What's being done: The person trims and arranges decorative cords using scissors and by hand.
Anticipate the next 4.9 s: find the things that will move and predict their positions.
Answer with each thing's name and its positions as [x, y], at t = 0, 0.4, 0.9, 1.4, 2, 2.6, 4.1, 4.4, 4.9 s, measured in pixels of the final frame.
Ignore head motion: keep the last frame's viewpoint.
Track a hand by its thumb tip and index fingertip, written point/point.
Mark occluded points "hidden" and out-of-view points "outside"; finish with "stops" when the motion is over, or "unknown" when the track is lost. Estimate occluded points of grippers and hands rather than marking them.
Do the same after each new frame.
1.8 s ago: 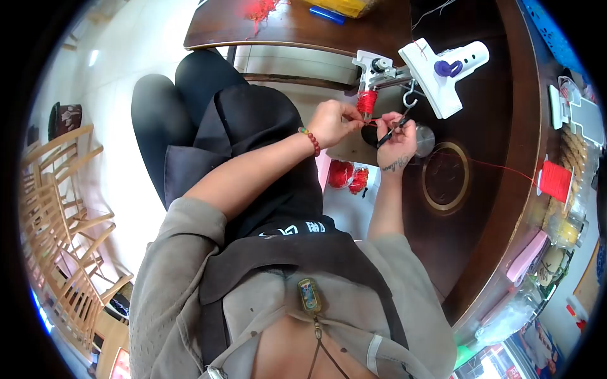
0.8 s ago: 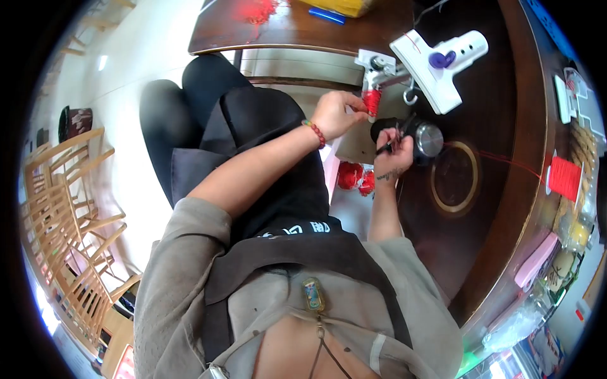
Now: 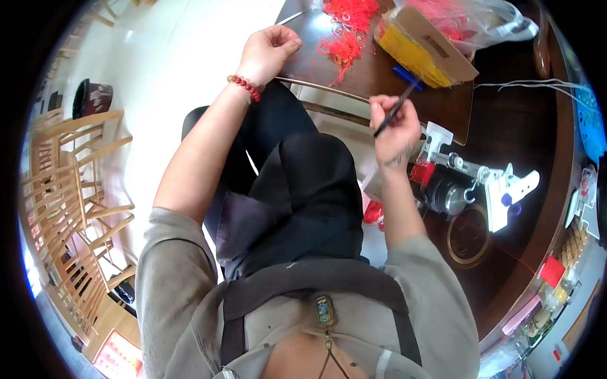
black-handled scissors: [398, 104] [367, 60] [384, 50] [374, 34] [366, 25] [347, 26] [334, 17] [353, 17] [353, 16]
short piece of red cord: hidden hidden hidden [332, 30] [321, 24] [291, 4] [284, 6] [282, 3] outside
small tangle of red cords with gold beads: [343, 48] [343, 48] [343, 48] [343, 48] [341, 38] [323, 42] [291, 17] [294, 11] [294, 11]
left hand: [297, 43]/[298, 43] [319, 47]/[318, 50] [336, 67]/[332, 65] [327, 32]/[324, 30] [312, 18]/[318, 22] [283, 3]/[293, 6] [282, 4]/[286, 7] [277, 2]/[283, 5] outside/[289, 2]
right hand: [373, 103]/[380, 107] [347, 56]/[356, 60] [354, 56]/[366, 56] [338, 35]/[352, 33] [331, 30]/[345, 24] [323, 36]/[334, 27] [307, 28]/[319, 24] [323, 25]/[336, 19] [332, 19]/[344, 18]

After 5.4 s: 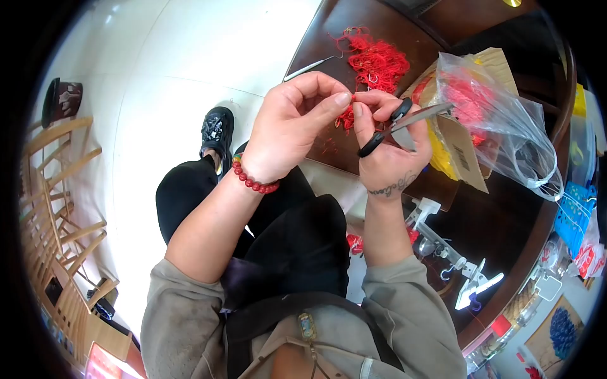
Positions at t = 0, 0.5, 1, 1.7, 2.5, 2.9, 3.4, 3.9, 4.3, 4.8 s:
black-handled scissors: [396, 125] [403, 117] [393, 102] [384, 120] [380, 116] [406, 110] [406, 106] [405, 108] [390, 109] [415, 117]
short piece of red cord: [352, 98] [352, 102] [353, 102] [352, 102] [352, 104] [355, 114] [350, 116] [348, 117] [346, 122] [353, 118]
left hand: [347, 93]/[348, 98] [345, 100]/[346, 107] [347, 100]/[342, 104] [349, 103]/[346, 112] [350, 107]/[344, 115] [347, 119]/[342, 116] [347, 123]/[344, 123] [347, 124]/[343, 125] [344, 130]/[343, 127] [345, 120]/[347, 116]
right hand: [358, 110]/[379, 112] [358, 112]/[375, 102] [357, 112]/[371, 101] [350, 122]/[369, 104] [352, 122]/[365, 109] [362, 117]/[379, 119] [364, 117]/[381, 115] [362, 119]/[380, 118] [356, 122]/[373, 120] [364, 125]/[387, 120]

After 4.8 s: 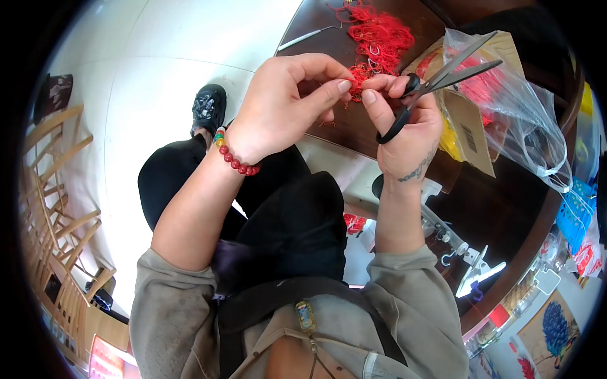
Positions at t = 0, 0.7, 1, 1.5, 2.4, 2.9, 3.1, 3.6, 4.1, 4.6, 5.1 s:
black-handled scissors: [425, 88] [434, 99] [430, 108] [412, 108] [402, 98] [418, 87] [405, 82] [391, 101] [376, 108] stops
short piece of red cord: [355, 86] [363, 87] [369, 84] [362, 87] [351, 82] [359, 83] [355, 82] [353, 85] [345, 97] stops
left hand: [346, 89]/[348, 85] [344, 91]/[357, 67] [344, 88]/[353, 72] [350, 92]/[355, 79] [340, 90]/[342, 81] [346, 88]/[350, 78] [347, 87]/[349, 85] [348, 86]/[352, 86] [325, 100]/[336, 88] [328, 102]/[336, 91] [332, 101]/[335, 93]
right hand: [367, 94]/[394, 91] [369, 92]/[395, 91] [371, 92]/[397, 92] [360, 94]/[386, 89] [355, 90]/[376, 87] [365, 89]/[384, 90] [355, 91]/[373, 90] [356, 124]/[382, 116] [360, 133]/[394, 126] [364, 134]/[396, 129] [366, 131]/[398, 125]

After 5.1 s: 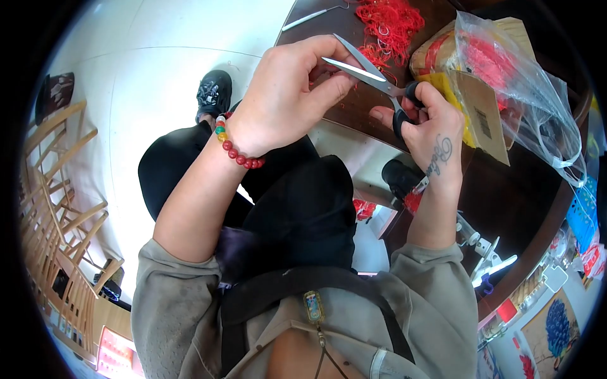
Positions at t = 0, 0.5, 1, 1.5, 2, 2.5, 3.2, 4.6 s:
black-handled scissors: [391, 90] [392, 92] [415, 91] [428, 73] [435, 87] [438, 77] [417, 79] [437, 76]
short piece of red cord: [357, 77] [357, 75] [364, 71] [366, 70] [366, 70] [371, 76] [366, 76] [369, 86]
left hand: [340, 78]/[343, 70] [345, 78]/[349, 68] [355, 73]/[359, 69] [352, 68]/[360, 69] [356, 68]/[360, 73] [359, 71]/[365, 76] [355, 79]/[354, 72] [362, 86]/[365, 87]
right hand: [377, 112]/[410, 106] [377, 113]/[413, 113] [376, 105]/[400, 103] [370, 84]/[390, 79] [374, 86]/[399, 79] [378, 85]/[398, 80] [370, 81]/[390, 73] [382, 85]/[400, 86]

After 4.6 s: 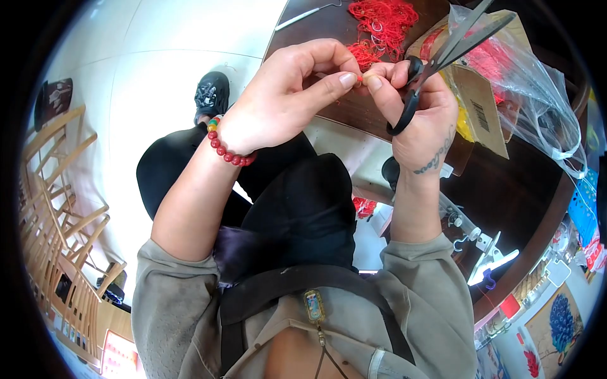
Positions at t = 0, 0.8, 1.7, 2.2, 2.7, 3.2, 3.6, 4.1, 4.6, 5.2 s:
black-handled scissors: [429, 68] [411, 64] [415, 73] [385, 77] [436, 80] [401, 82] [386, 81] [427, 89] [425, 98] [400, 78]
short piece of red cord: [360, 81] [359, 83] [359, 83] [357, 81] [361, 84] [359, 91] [360, 95] [364, 93] [366, 90] [359, 86]
left hand: [353, 81]/[357, 82] [347, 84]/[350, 85] [347, 86]/[353, 82] [342, 86]/[347, 77] [350, 83]/[357, 84] [351, 90]/[351, 90] [354, 93]/[354, 93] [351, 92]/[355, 93] [349, 92]/[355, 80] [345, 91]/[349, 84]
right hand: [373, 79]/[392, 80] [366, 81]/[379, 76] [371, 82]/[386, 75] [366, 91]/[383, 79] [385, 80]/[402, 74] [368, 99]/[388, 86] [371, 102]/[385, 84] [379, 93]/[398, 89] [373, 95]/[390, 80] [364, 91]/[386, 88]

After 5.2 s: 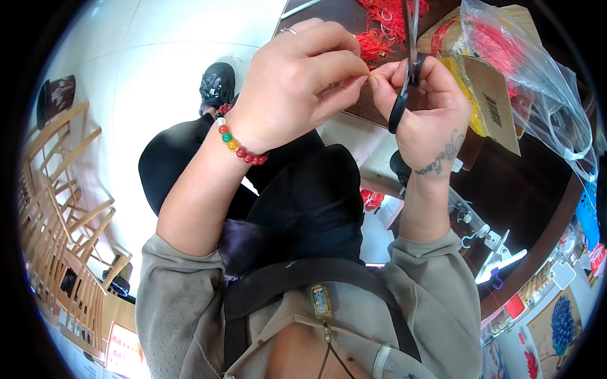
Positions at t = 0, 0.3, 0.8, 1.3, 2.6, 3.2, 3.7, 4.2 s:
black-handled scissors: [412, 66] [421, 68] [436, 65] [407, 71] [438, 64] [393, 85] stops
short piece of red cord: [369, 74] [366, 77] [372, 75] [366, 79] [372, 70] [361, 66] [366, 62] [367, 63]
left hand: [355, 79]/[358, 71] [354, 77]/[354, 69] [353, 72]/[359, 65] [346, 81]/[359, 72] [353, 73]/[358, 66] [347, 66]/[361, 53] [354, 64]/[369, 49] [358, 65]/[367, 52]
right hand: [374, 79]/[397, 77] [374, 81]/[392, 73] [381, 81]/[403, 75] [368, 80]/[383, 74] [383, 74]/[404, 73] [382, 101]/[408, 99] stops

